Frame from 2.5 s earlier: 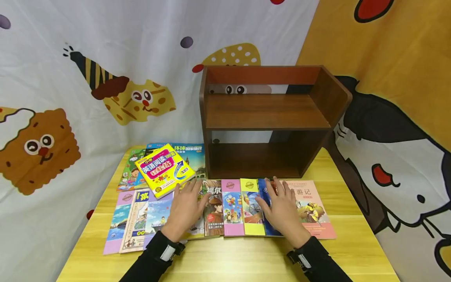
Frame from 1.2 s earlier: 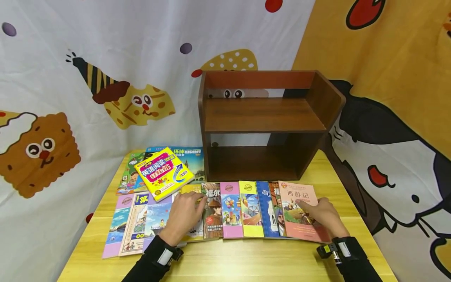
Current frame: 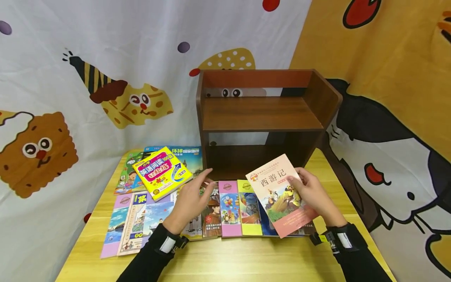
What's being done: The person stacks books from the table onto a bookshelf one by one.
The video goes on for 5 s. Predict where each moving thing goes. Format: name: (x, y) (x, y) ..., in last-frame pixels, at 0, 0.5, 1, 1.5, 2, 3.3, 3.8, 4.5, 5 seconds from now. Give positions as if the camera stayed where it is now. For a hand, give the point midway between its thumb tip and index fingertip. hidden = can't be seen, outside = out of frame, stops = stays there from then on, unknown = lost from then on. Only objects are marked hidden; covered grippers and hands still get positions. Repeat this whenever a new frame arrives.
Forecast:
pink Journey to the West book: (283, 194) (259, 200) (248, 191) (244, 173) (250, 167) (266, 129) (264, 122) (261, 112) (260, 111)
left hand: (216, 179) (238, 180) (231, 174) (218, 164) (227, 163) (245, 140) (241, 135) (240, 123) (239, 122)
right hand: (292, 176) (260, 181) (258, 180) (274, 175) (284, 172) (297, 135) (295, 132) (288, 122) (286, 121)

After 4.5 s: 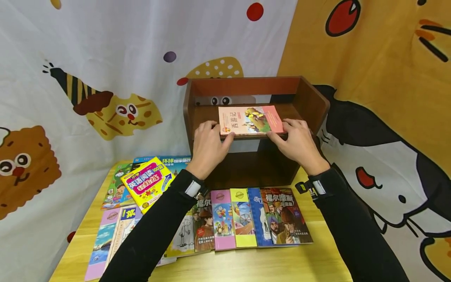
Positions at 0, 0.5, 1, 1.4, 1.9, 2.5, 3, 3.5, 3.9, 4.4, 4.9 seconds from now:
yellow English reading book: (149, 183) (149, 183) (149, 183) (149, 183) (152, 184) (154, 179) (149, 164) (183, 176) (203, 179) (216, 194) (225, 194)
left hand: (229, 132) (228, 130) (230, 151) (193, 179) (141, 188) (138, 175) (134, 162) (169, 173) (192, 173) (189, 167) (203, 176)
right hand: (278, 129) (276, 128) (273, 146) (262, 193) (267, 204) (267, 204) (264, 203) (235, 197) (229, 187) (246, 187) (257, 179)

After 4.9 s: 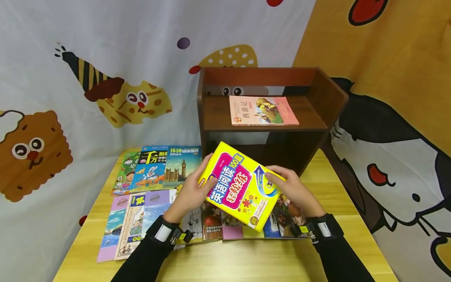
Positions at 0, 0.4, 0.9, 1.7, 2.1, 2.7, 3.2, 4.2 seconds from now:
yellow English reading book: (240, 185) (242, 171) (257, 175) (260, 174) (257, 167) (253, 162) (253, 161) (253, 158)
left hand: (215, 167) (213, 165) (234, 174) (241, 188) (237, 180) (235, 176) (233, 171) (220, 201)
right hand: (268, 172) (279, 179) (286, 172) (282, 184) (278, 177) (273, 174) (279, 168) (299, 201)

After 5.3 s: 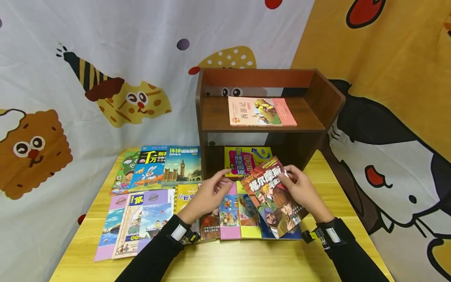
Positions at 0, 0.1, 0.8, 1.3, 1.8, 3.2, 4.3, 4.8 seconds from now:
red-brown Sherlock Holmes book: (277, 197) (269, 198) (254, 193) (243, 170) (250, 166) (266, 125) (261, 112) (260, 111)
left hand: (233, 179) (238, 181) (236, 176) (219, 165) (222, 164) (243, 135) (237, 125) (237, 125)
right hand: (282, 176) (274, 176) (264, 169) (276, 174) (287, 167) (298, 132) (293, 121) (291, 120)

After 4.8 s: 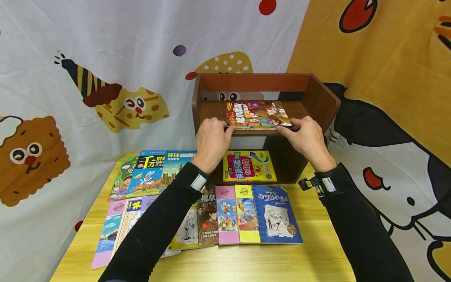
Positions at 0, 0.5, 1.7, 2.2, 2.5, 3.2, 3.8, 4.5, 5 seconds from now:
blue geography book with Big Ben cover: (180, 166) (180, 166) (180, 166) (180, 166) (181, 169) (181, 162) (153, 146) (223, 178) (234, 181)
left hand: (234, 129) (233, 128) (202, 190) (171, 172) (174, 180) (168, 159) (143, 157) (211, 180) (203, 171)
right hand: (288, 123) (288, 123) (261, 196) (260, 202) (263, 201) (265, 200) (259, 198) (242, 183) (256, 183)

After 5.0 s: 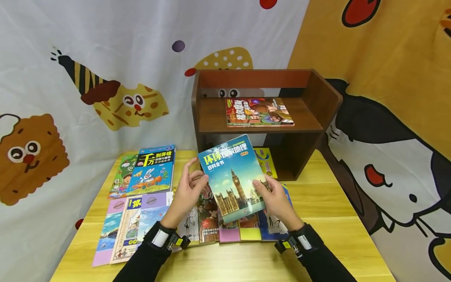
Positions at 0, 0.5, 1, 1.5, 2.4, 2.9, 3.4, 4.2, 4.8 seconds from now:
blue geography book with Big Ben cover: (235, 179) (238, 196) (236, 179) (237, 175) (251, 172) (251, 173) (250, 167) (248, 163) (248, 162)
left hand: (204, 169) (216, 175) (210, 167) (211, 171) (229, 171) (231, 180) (232, 182) (229, 175) (230, 179)
right hand: (257, 181) (258, 190) (274, 170) (273, 182) (281, 170) (278, 176) (275, 176) (273, 172) (274, 171)

